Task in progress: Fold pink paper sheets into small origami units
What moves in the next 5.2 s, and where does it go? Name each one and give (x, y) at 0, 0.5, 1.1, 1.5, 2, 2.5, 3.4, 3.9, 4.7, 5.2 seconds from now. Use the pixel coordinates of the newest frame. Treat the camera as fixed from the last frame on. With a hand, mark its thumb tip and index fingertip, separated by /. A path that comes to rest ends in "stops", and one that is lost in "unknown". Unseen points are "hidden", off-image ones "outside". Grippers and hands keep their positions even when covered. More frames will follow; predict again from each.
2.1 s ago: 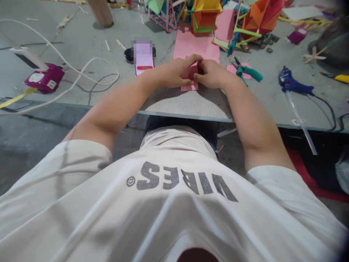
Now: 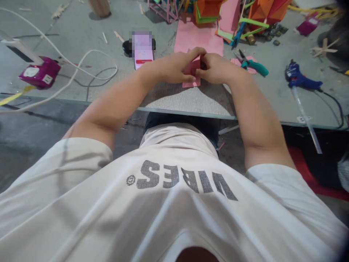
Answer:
left hand: (196, 82)/(208, 54) (200, 81)/(208, 55) (188, 82)/(203, 55) (188, 82)/(203, 54) (187, 82)/(204, 55) (189, 82)/(204, 55) stops

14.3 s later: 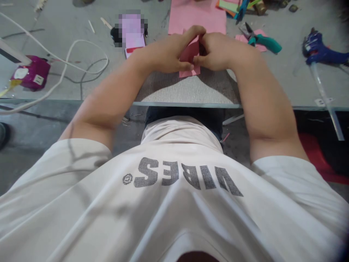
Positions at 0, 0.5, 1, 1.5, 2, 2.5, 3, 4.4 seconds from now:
folded pink paper strip: (190, 55) (190, 56) (190, 55) (190, 54) (188, 51) (190, 41) (190, 46) (189, 34)
left hand: (181, 69)/(199, 34) (182, 70)/(202, 34) (182, 68)/(200, 35) (177, 69)/(198, 34) (181, 61)/(201, 31) (214, 56)/(218, 16) (197, 32)/(191, 26) (182, 3)/(176, 17)
right hand: (194, 63)/(195, 55) (194, 63)/(195, 54) (194, 63)/(195, 55) (194, 63)/(195, 56) (192, 56)/(190, 55) (163, 53)/(180, 54) (191, 21)/(199, 34) (180, 21)/(199, 38)

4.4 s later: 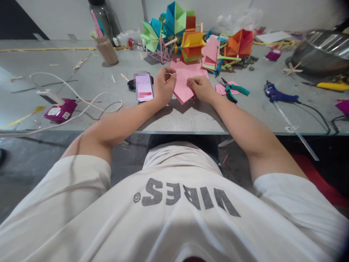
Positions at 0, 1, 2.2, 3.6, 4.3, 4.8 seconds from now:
folded pink paper strip: (183, 84) (189, 76) (188, 82) (176, 99) (182, 101) (180, 100)
left hand: (178, 69)/(174, 74) (181, 77)/(181, 73) (184, 78)/(178, 82) (172, 105)/(174, 107) (184, 111)/(186, 112) (185, 113)/(183, 112)
right hand: (177, 78)/(191, 86) (192, 63)/(199, 81) (192, 59)/(200, 78) (194, 96)/(195, 100) (197, 96)/(196, 91) (191, 88)/(196, 92)

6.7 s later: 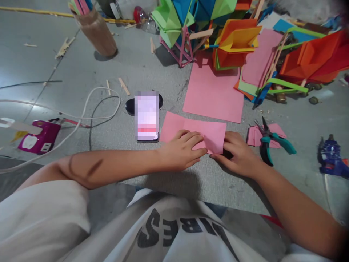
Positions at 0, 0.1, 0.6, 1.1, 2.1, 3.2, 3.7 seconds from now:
left hand: (198, 156)/(205, 149) (197, 157)/(206, 150) (195, 156)/(207, 151) (195, 159)/(208, 152) (193, 143)/(197, 129) (191, 143)/(197, 131) (195, 156)/(203, 141)
right hand: (210, 154)/(212, 152) (211, 152)/(218, 153) (211, 150)/(215, 152) (212, 152)/(210, 152) (207, 150)/(200, 143) (207, 144)/(203, 142) (206, 142)/(204, 137)

